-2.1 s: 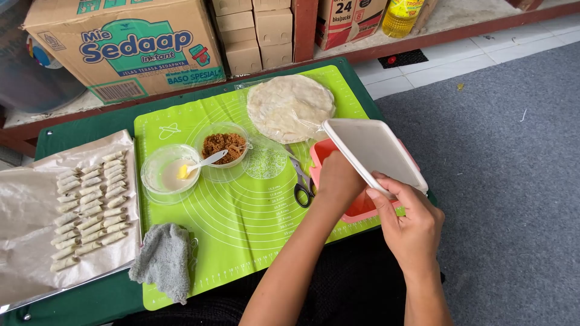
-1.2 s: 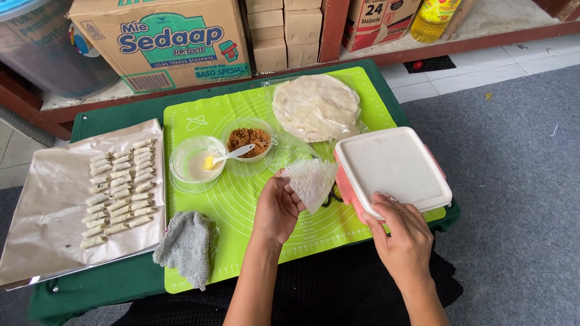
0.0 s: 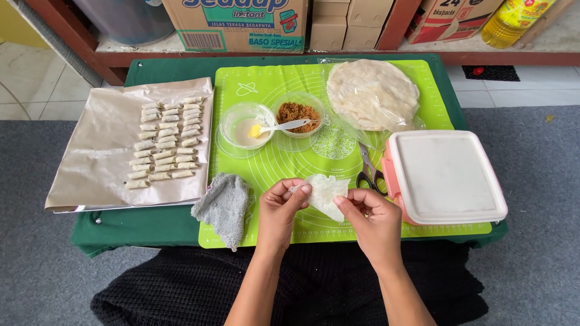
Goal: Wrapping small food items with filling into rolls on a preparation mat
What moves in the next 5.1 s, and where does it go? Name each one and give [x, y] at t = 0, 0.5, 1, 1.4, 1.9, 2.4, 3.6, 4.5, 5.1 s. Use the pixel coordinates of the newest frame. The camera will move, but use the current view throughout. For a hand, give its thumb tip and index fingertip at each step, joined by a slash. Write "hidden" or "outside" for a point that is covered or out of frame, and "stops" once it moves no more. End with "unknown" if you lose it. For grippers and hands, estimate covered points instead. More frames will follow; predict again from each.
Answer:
triangular spring roll wrapper: [326, 195] [317, 181] [320, 181] [321, 181] [322, 182] [322, 182] [323, 186] [310, 176] [308, 174]
left hand: [311, 188]/[307, 184] [320, 188]/[319, 178] [315, 187]/[316, 178] [317, 187]/[317, 181] [319, 187]/[318, 182] [317, 186]/[319, 184] [332, 188]/[325, 184] [297, 174]/[290, 159] [297, 180]/[299, 176]
right hand: [336, 198]/[341, 203] [325, 191]/[320, 182] [327, 187]/[319, 175] [325, 188]/[318, 176] [328, 187]/[320, 176] [327, 188]/[320, 178] [334, 190]/[326, 184] [330, 169]/[319, 173] [316, 186]/[319, 177]

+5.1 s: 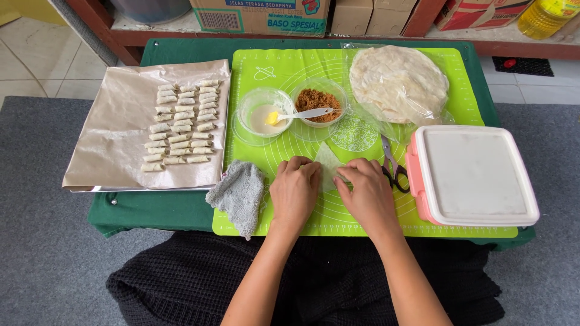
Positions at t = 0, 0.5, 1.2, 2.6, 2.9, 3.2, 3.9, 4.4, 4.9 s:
left hand: [316, 172]/[318, 169] [310, 152]/[311, 135] [310, 149]/[309, 124] [305, 152]/[309, 124] stops
right hand: [336, 180]/[339, 171] [349, 117]/[359, 106] [336, 111]/[336, 112] [344, 116]/[343, 119] [339, 116]/[338, 120] [340, 117]/[336, 121] [342, 115]/[338, 119] [350, 112]/[347, 117] [344, 114]/[340, 120]

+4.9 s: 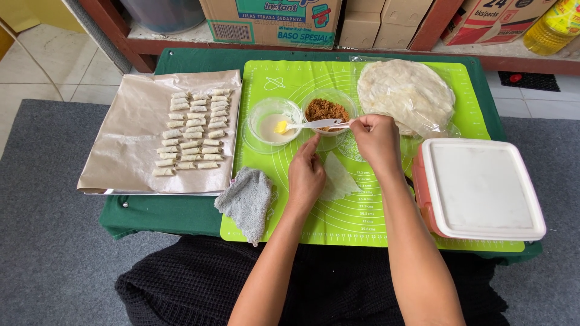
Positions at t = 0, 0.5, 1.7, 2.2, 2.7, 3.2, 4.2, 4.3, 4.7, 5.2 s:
small clear plastic spoon: [344, 125] [357, 140] [354, 190] [353, 190] [347, 192] [356, 192] [353, 179] [359, 162] [346, 119] [339, 119]
left hand: [314, 158]/[319, 133] [311, 162]/[318, 141] [319, 191]/[319, 180] [318, 191]/[319, 181] [316, 191]/[320, 182] [316, 190]/[320, 182] [315, 189]/[319, 181] [315, 189]/[320, 181] [317, 189]/[319, 181] [306, 187]/[313, 171]
right hand: [352, 125]/[348, 130] [377, 145]/[368, 148] [364, 191]/[363, 190] [363, 191]/[361, 189] [358, 191]/[352, 188] [372, 193]/[365, 188] [368, 171]/[359, 169] [377, 160]/[371, 158] [359, 122]/[358, 128] [347, 130]/[353, 109]

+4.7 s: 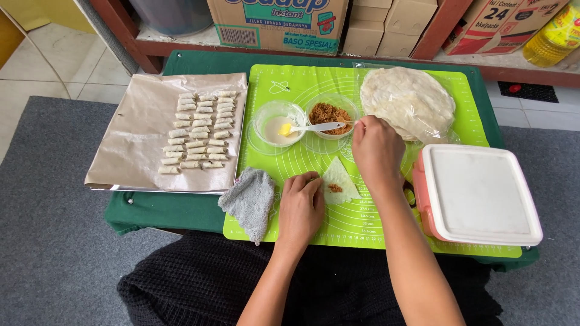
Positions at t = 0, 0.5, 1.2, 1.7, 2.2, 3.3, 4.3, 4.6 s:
pastry brush with yellow bristles: [313, 128] [313, 128] [314, 124] [329, 124] [321, 121] [371, 156] stops
left hand: [319, 190]/[321, 182] [309, 188]/[315, 172] [297, 168]/[287, 149] [295, 171]/[278, 151] [294, 174]/[276, 153] [314, 194]/[310, 167] stops
right hand: [361, 126]/[360, 132] [349, 133]/[356, 114] [325, 118]/[325, 111] [341, 114]/[341, 109] [340, 102]/[340, 107] [403, 143]/[401, 147] [391, 146]/[392, 150] [396, 145]/[396, 148]

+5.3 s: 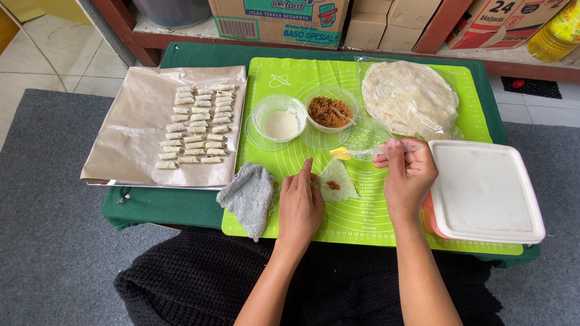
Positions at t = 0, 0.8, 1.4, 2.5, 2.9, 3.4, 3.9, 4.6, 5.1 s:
pastry brush with yellow bristles: [366, 151] [369, 152] [368, 151] [313, 125] stops
left hand: [313, 190]/[310, 161] [314, 190]/[310, 161] [313, 190]/[310, 161] [305, 187]/[308, 167] [313, 192]/[306, 188] [314, 189]/[308, 188] [321, 192]/[316, 183] [315, 190]/[326, 182] [326, 196]/[333, 192]
right hand: [394, 140]/[394, 144] [399, 139]/[398, 143] [395, 137]/[395, 142] [339, 132]/[349, 115] [341, 198]/[336, 192] [336, 208]/[332, 196] [335, 207]/[329, 200] [334, 207]/[327, 198] [335, 207]/[332, 205]

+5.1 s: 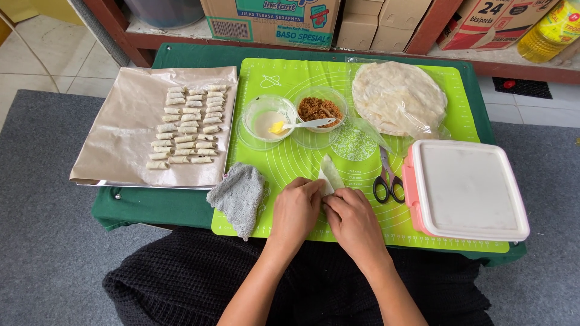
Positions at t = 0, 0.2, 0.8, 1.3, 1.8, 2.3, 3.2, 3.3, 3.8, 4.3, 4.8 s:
right hand: [325, 206]/[322, 203] [330, 205]/[327, 202] [351, 191]/[350, 185] [342, 192]/[345, 192] [331, 192]/[333, 192] [334, 190]/[327, 186] [332, 188]/[333, 176] [332, 188]/[333, 173] [333, 187]/[333, 174] [333, 187]/[331, 173] [333, 187]/[327, 181]

